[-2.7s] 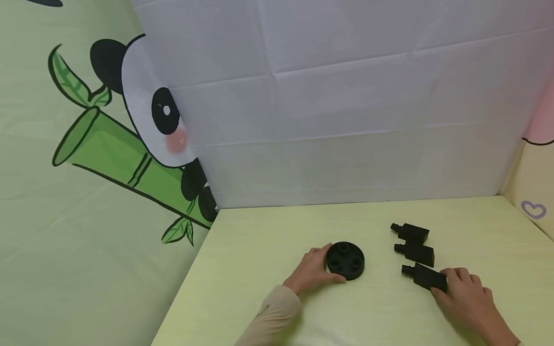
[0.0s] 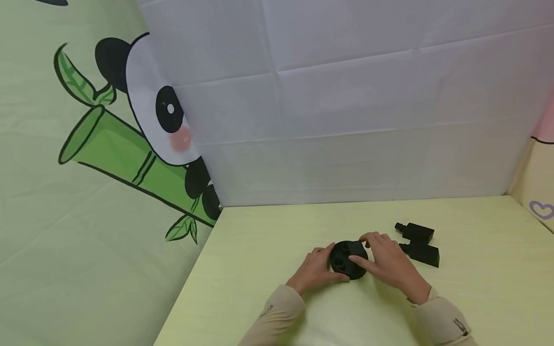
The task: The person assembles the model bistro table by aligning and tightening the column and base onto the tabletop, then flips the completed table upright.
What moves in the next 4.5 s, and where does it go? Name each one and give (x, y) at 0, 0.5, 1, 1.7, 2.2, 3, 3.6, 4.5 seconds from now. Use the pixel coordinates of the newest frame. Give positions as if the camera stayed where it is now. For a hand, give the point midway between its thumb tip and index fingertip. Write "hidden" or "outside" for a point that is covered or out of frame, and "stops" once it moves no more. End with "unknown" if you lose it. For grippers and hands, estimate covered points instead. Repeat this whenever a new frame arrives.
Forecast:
right hand: (347, 248) (348, 245) (349, 244) (351, 240) (352, 237) (357, 243) (358, 249) (355, 252)

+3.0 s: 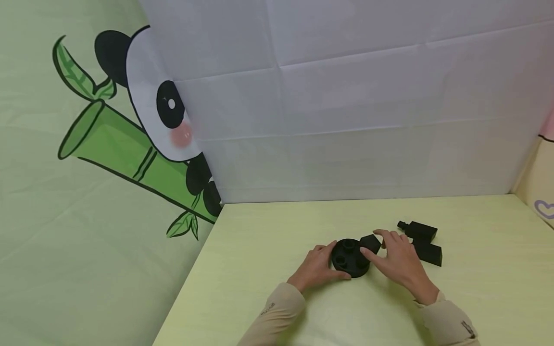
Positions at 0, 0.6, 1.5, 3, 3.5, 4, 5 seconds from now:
right hand: (359, 241) (361, 247) (357, 250) (351, 250) (348, 249) (349, 247) (353, 247)

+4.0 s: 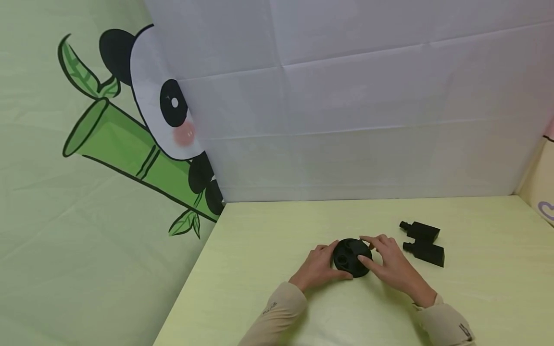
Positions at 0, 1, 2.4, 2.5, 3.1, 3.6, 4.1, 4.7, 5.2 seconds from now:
right hand: (351, 247) (355, 247) (352, 240) (353, 241) (359, 242) (357, 241) (359, 244) (362, 247) (364, 249)

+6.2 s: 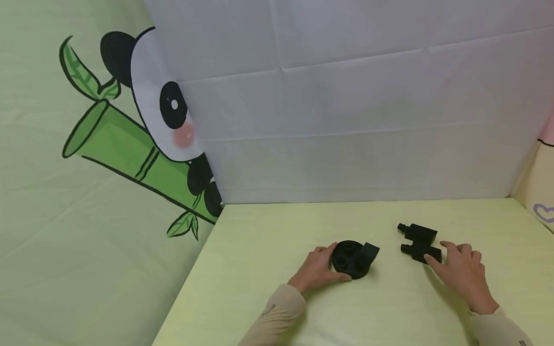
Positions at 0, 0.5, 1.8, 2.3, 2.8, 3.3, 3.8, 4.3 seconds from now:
black square leg with threaded tip: (423, 253) (415, 246) (352, 235) (353, 235) (350, 237) (347, 238) (344, 237) (342, 236)
right hand: (424, 247) (411, 244) (342, 231) (346, 234) (345, 235) (341, 237) (339, 239) (335, 235)

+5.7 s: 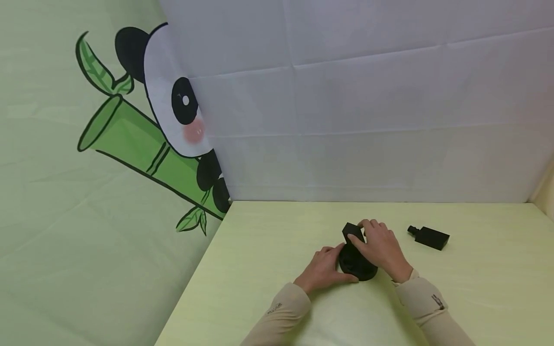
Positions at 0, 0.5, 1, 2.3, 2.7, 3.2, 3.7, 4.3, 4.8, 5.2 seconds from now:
right hand: (346, 232) (347, 231) (345, 226) (353, 229) (354, 235) (354, 239) (352, 241) (349, 239) (345, 236) (343, 233)

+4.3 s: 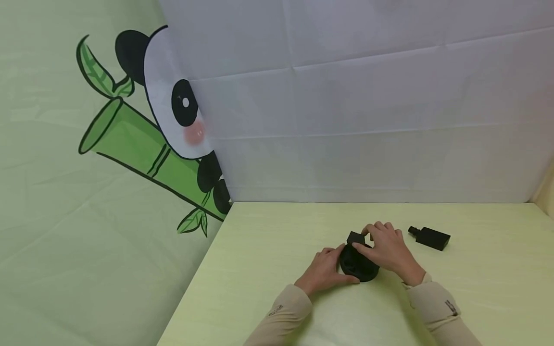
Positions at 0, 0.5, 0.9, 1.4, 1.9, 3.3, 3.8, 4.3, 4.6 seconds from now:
right hand: (350, 241) (345, 238) (343, 234) (346, 234) (348, 234) (348, 229) (350, 229) (371, 224) (404, 233)

